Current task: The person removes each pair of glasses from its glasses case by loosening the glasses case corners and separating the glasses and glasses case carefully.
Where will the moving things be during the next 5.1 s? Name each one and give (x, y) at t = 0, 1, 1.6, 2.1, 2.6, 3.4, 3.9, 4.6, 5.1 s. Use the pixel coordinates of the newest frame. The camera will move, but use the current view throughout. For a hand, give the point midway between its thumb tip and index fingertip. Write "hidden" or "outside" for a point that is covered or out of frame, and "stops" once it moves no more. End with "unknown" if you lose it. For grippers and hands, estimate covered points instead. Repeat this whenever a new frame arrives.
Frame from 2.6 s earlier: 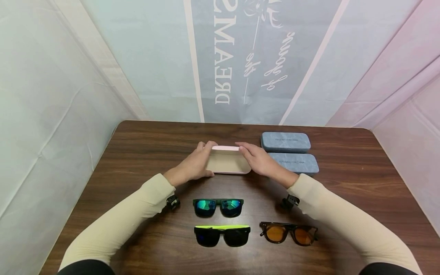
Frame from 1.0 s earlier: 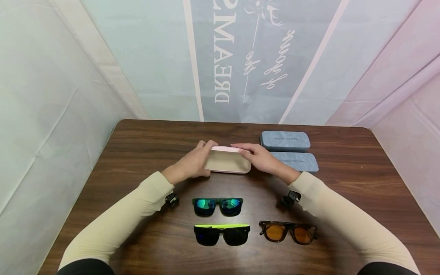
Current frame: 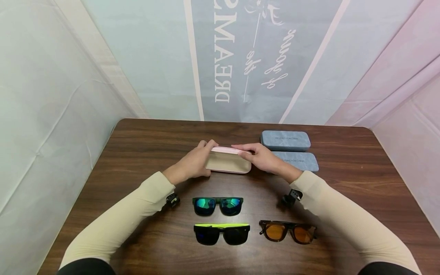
right hand: (238, 150) (238, 152) (238, 154) (238, 155) (238, 156) (238, 157) (238, 158) (238, 159) (238, 162)

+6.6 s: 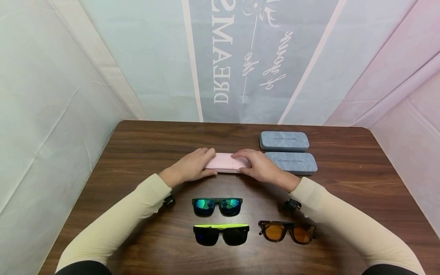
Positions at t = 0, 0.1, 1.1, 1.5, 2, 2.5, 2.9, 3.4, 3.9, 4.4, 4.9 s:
pink glasses case: (227, 163) (227, 163) (226, 163) (226, 164) (226, 162) (227, 158) (228, 153) (228, 147) (229, 145) stops
left hand: (218, 166) (218, 166) (220, 165) (220, 165) (220, 164) (222, 160) (224, 154) (225, 148) (225, 145) stops
right hand: (237, 164) (238, 163) (238, 164) (238, 164) (239, 163) (242, 158) (243, 153) (244, 146) (244, 144) stops

